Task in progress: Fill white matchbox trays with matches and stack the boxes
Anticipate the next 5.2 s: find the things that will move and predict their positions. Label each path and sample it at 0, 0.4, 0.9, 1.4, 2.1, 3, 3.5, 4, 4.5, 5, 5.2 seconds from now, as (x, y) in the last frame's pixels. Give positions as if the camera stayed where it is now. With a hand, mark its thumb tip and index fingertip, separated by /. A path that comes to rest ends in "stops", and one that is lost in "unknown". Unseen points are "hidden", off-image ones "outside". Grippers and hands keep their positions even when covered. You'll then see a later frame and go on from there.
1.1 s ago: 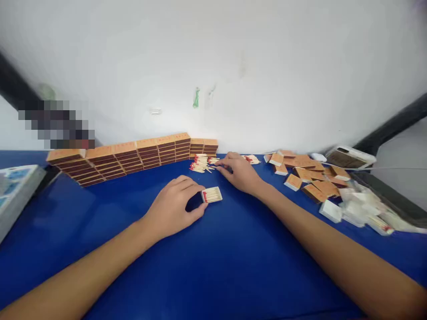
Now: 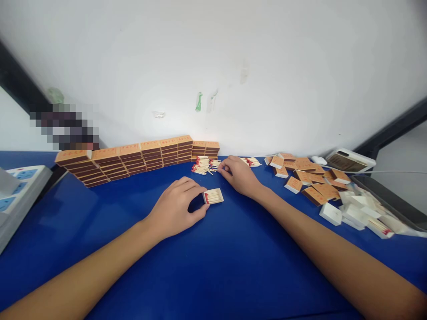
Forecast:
red-tipped match: (215, 170) (217, 168) (208, 188) hidden hidden hidden hidden hidden hidden hidden hidden
red-tipped match: hidden hidden hidden hidden (215, 166) (215, 166) (220, 169) (209, 189) (209, 190) (209, 191) hidden
right hand: (220, 169)/(220, 172) (222, 167)/(223, 171) (213, 190)/(213, 193) (221, 173)/(219, 175) (221, 166)/(218, 167) (220, 168)/(220, 171) (226, 169)/(227, 171) (213, 188)/(214, 191) (215, 189)/(216, 193) stops

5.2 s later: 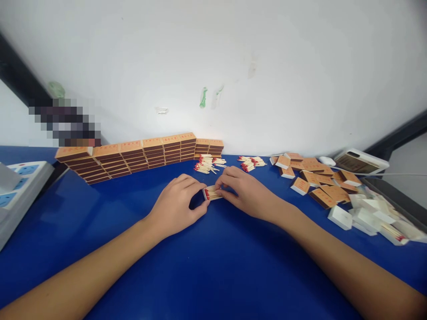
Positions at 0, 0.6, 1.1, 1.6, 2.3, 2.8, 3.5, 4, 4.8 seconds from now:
red-tipped match: hidden (219, 165) (222, 169) (225, 172) (214, 189) (214, 190) hidden hidden hidden
red-tipped match: hidden hidden hidden hidden hidden hidden (226, 168) (227, 168) (233, 179)
right hand: (219, 190)/(218, 192) (226, 165)/(225, 167) (226, 167)/(228, 170) (231, 170)/(232, 174) (221, 187)/(223, 192) (223, 186)/(222, 189) (230, 168)/(233, 171) (230, 166)/(231, 169) (234, 172)/(228, 174)

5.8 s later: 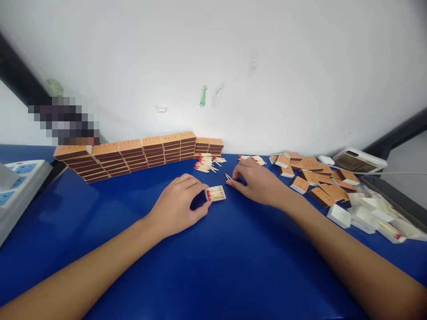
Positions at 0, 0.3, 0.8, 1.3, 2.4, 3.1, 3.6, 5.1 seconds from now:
red-tipped match: hidden hidden hidden hidden (218, 163) (226, 170) (216, 189) (216, 188)
right hand: (229, 181)/(236, 182) (228, 181)/(237, 180) (230, 178)/(235, 179) (227, 180)/(230, 183) (222, 163)/(224, 163) (231, 169)/(231, 172) (225, 191)/(225, 194) (224, 190)/(225, 191)

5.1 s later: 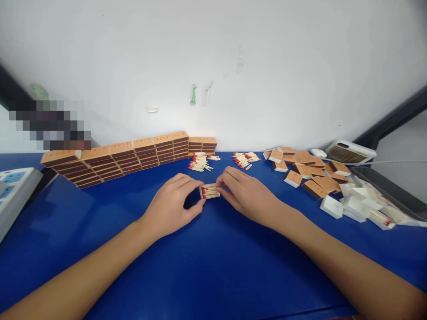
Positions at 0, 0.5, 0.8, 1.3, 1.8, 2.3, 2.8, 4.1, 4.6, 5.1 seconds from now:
red-tipped match: hidden hidden hidden (212, 160) (216, 167) (219, 171) (219, 172) (208, 188) hidden hidden
right hand: (218, 189)/(219, 189) (217, 192)/(217, 193) (216, 194)/(217, 195) (219, 162)/(218, 162) (221, 165)/(222, 168) (228, 173)/(227, 173) (228, 176)/(223, 174) (213, 186)/(215, 188) (219, 172)/(218, 175) (217, 160)/(216, 162)

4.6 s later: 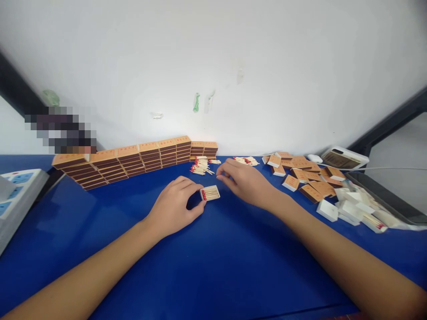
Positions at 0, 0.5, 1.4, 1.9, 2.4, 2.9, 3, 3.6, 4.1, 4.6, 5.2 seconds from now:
red-tipped match: hidden (213, 162) (212, 185) (211, 191) hidden hidden hidden hidden hidden hidden hidden
red-tipped match: hidden hidden (217, 167) (217, 167) (217, 167) (216, 167) (216, 167) (214, 167) (220, 170) (208, 189) hidden
right hand: (221, 175)/(220, 178) (218, 163)/(217, 165) (222, 187)/(223, 189) (215, 190)/(214, 192) (215, 176)/(215, 177) (223, 165)/(225, 169) (221, 166)/(223, 168) (220, 166)/(219, 168) (226, 170)/(228, 172) (215, 190)/(217, 193) (224, 169)/(223, 169)

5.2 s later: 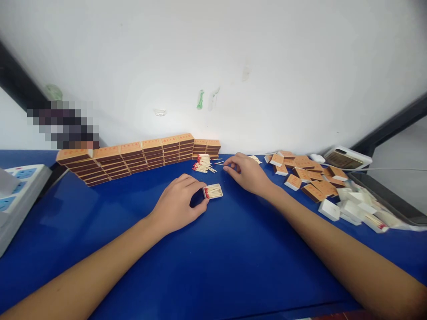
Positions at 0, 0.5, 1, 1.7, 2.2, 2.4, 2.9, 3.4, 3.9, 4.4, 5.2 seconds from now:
red-tipped match: (220, 164) (220, 166) (219, 181) (213, 188) hidden hidden hidden hidden hidden hidden hidden
red-tipped match: hidden hidden hidden (217, 159) (217, 159) (217, 159) (215, 164) (209, 184) hidden hidden hidden
right hand: (226, 167)/(225, 168) (224, 166)/(226, 168) (224, 179)/(228, 182) (220, 185)/(220, 187) (219, 180)/(219, 183) (222, 162)/(219, 161) (221, 163)/(222, 166) (219, 179)/(221, 184) (208, 172)/(208, 175) (205, 173)/(202, 173) (207, 175)/(209, 174)

